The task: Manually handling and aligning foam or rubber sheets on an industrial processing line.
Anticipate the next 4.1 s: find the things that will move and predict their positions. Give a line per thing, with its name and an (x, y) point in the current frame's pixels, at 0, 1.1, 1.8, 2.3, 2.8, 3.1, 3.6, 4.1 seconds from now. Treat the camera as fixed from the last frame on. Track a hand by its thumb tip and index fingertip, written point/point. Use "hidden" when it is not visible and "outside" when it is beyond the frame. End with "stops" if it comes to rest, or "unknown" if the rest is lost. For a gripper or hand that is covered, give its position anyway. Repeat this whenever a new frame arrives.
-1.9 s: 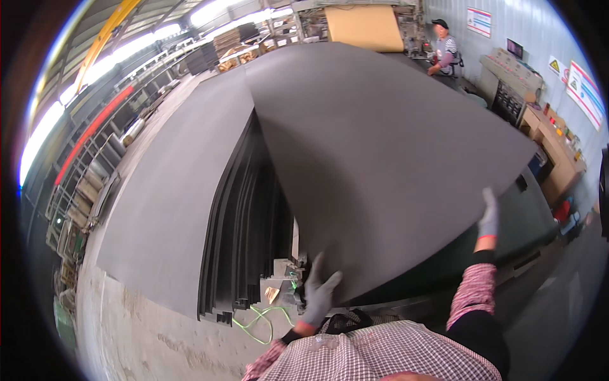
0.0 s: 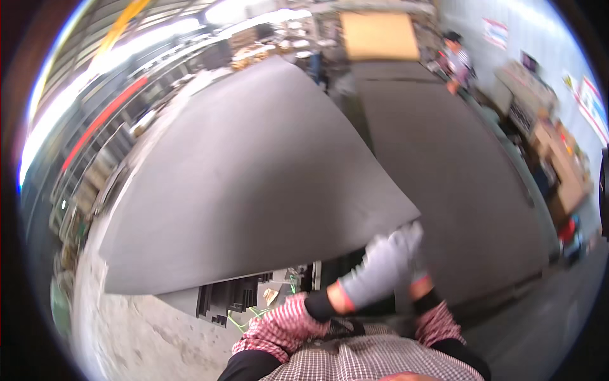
large dark grey foam sheet: (252, 176) (397, 190) (480, 180) (468, 201) (473, 181) (447, 188) (445, 192) (448, 182)
large dark grey foam sheet: hidden (179, 177) (179, 177) (179, 177) (179, 177) (179, 177) (246, 167) (263, 183)
left hand: (393, 255)/(398, 230) (240, 305)/(220, 282) (328, 277)/(331, 259) (214, 290)/(203, 277) (197, 282)/(190, 275) (161, 288)/(156, 278) (236, 259)/(243, 250) (164, 285)/(152, 281)
right hand: (403, 238)/(395, 235) (572, 195)/(569, 192) (480, 259)/(480, 259) (447, 284)/(446, 281) (482, 255)/(479, 256) (478, 288)/(477, 288) (484, 297)/(482, 301) (490, 272)/(493, 270)

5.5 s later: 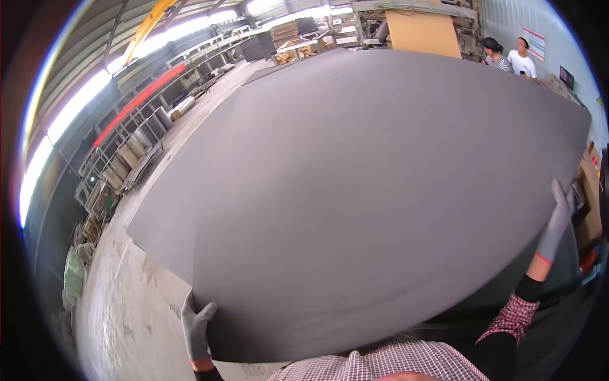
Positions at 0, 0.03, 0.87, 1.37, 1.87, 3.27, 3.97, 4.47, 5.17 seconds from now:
large dark grey foam sheet: (362, 190) (358, 193) (473, 178) (477, 206) (477, 200) (449, 74) stops
large dark grey foam sheet: (167, 210) (167, 210) (167, 210) (167, 210) (231, 167) (283, 180) (285, 180) (363, 195) (460, 203)
left hand: (212, 305)/(199, 288) (214, 307)/(200, 289) (389, 259)/(380, 246) (218, 269)/(205, 248) (226, 290)/(219, 265) (193, 249)/(178, 239) (210, 275)/(196, 269) (211, 290)/(221, 277) (351, 236)/(353, 230)
right hand: (552, 179)/(557, 169) (561, 182)/(566, 172) (480, 274)/(482, 273) (515, 310)/(512, 314) (517, 317)/(512, 318) (416, 263)/(398, 264) (481, 178)/(478, 177) (501, 199)/(505, 187) (556, 256)/(554, 250)

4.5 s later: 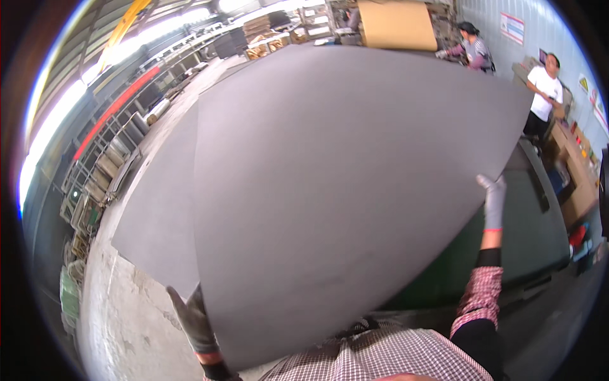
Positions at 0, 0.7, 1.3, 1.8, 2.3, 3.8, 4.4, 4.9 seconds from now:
large dark grey foam sheet: (333, 181) (432, 182) (455, 172) (461, 184) (461, 194) (419, 70) stops
large dark grey foam sheet: (160, 210) (160, 210) (160, 210) (160, 210) (234, 122) (294, 184) (379, 186) (434, 157)
left hand: (191, 294)/(201, 280) (327, 226)/(329, 219) (393, 251)/(392, 252) (221, 251)/(197, 234) (173, 265)/(165, 253) (189, 278)/(180, 274) (235, 246)/(224, 224) (382, 258)/(381, 235)
right hand: (480, 176)/(483, 164) (544, 229)/(540, 224) (490, 283)/(489, 284) (503, 292)/(500, 296) (501, 302)/(496, 306) (495, 154)/(493, 150) (564, 205)/(562, 203) (462, 263)/(465, 260)

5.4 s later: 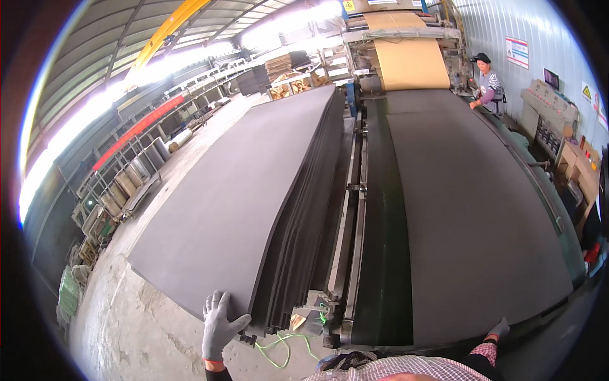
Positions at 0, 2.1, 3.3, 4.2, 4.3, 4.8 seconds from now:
large dark grey foam sheet: (466, 210) (432, 103) stops
large dark grey foam sheet: (219, 195) (276, 211) (451, 192) (474, 224) stops
large dark grey foam sheet: hidden hidden (235, 186) (235, 181) (241, 176) (296, 192)
left hand: (246, 318)/(225, 296) (164, 308)/(158, 309) (375, 289)/(374, 266) (204, 304)/(203, 291) (191, 302)/(186, 288) (332, 262)/(329, 256)
right hand: (505, 316)/(503, 318) (420, 236)/(411, 237) (486, 280)/(489, 279) (500, 328)/(498, 333) (497, 333)/(496, 338) (492, 335)/(492, 338)

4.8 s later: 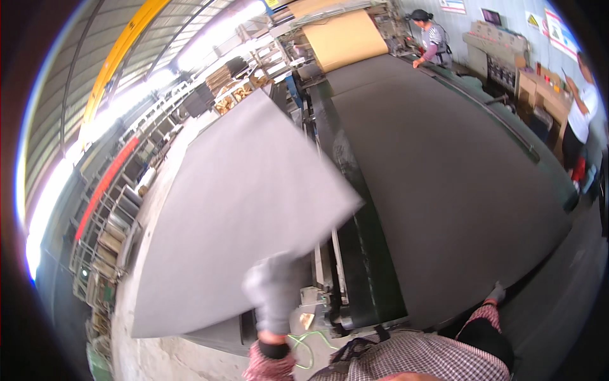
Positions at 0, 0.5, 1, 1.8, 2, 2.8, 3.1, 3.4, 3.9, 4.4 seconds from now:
large dark grey foam sheet: (442, 181) (445, 162) (331, 91) (331, 91) (331, 91) (331, 91) (331, 91) (331, 91) hidden hidden
large dark grey foam sheet: (238, 210) (266, 218) (271, 218) (304, 216) (357, 206) (427, 156) (437, 167) (430, 170) (446, 156) (443, 162)
large dark grey foam sheet: hidden hidden hidden (172, 262) (172, 262) (172, 262) (172, 262) (186, 244) (242, 235) (266, 230)
left hand: (290, 266)/(284, 261) (197, 331)/(186, 334) (175, 347)/(174, 357) (249, 359)/(249, 350) (268, 357)/(267, 343) (353, 309)/(344, 289) (245, 332)/(225, 317) (191, 326)/(183, 319) (399, 302)/(407, 276) (181, 330)/(172, 335)
right hand: (498, 279)/(499, 282) (493, 267)/(496, 270) (500, 236)/(505, 235) (436, 181)/(440, 169) (490, 177)/(495, 159) (493, 252)/(493, 252) (510, 263)/(507, 265) (509, 267)/(507, 271) (509, 272)/(507, 273) (510, 273)/(509, 278)

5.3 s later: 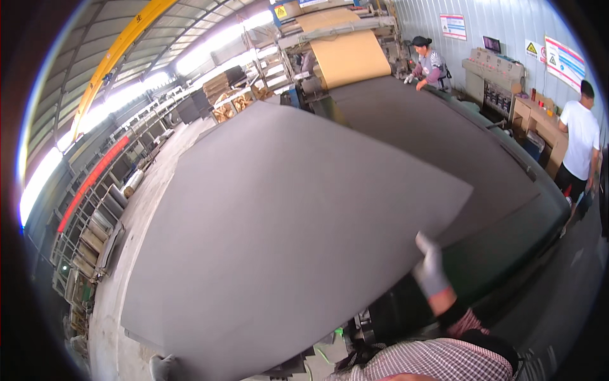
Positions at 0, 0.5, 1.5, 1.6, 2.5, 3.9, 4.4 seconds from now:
large dark grey foam sheet: (281, 229) (376, 210) (454, 187) (457, 190) (462, 209) (453, 170) (453, 170)
large dark grey foam sheet: hidden (216, 217) (216, 217) (216, 217) (231, 196) (278, 235) (331, 224)
left hand: (172, 355)/(168, 355) (212, 373)/(208, 363) (278, 330)/(252, 317) (276, 331)/(251, 318) (203, 321)/(194, 321) (160, 348)/(162, 359) outside
right hand: (423, 237)/(416, 230) (512, 169)/(511, 157) (493, 271)/(491, 274) (496, 274)/(494, 278) (505, 298)/(504, 301) (415, 296)/(409, 280) (481, 184)/(478, 179)

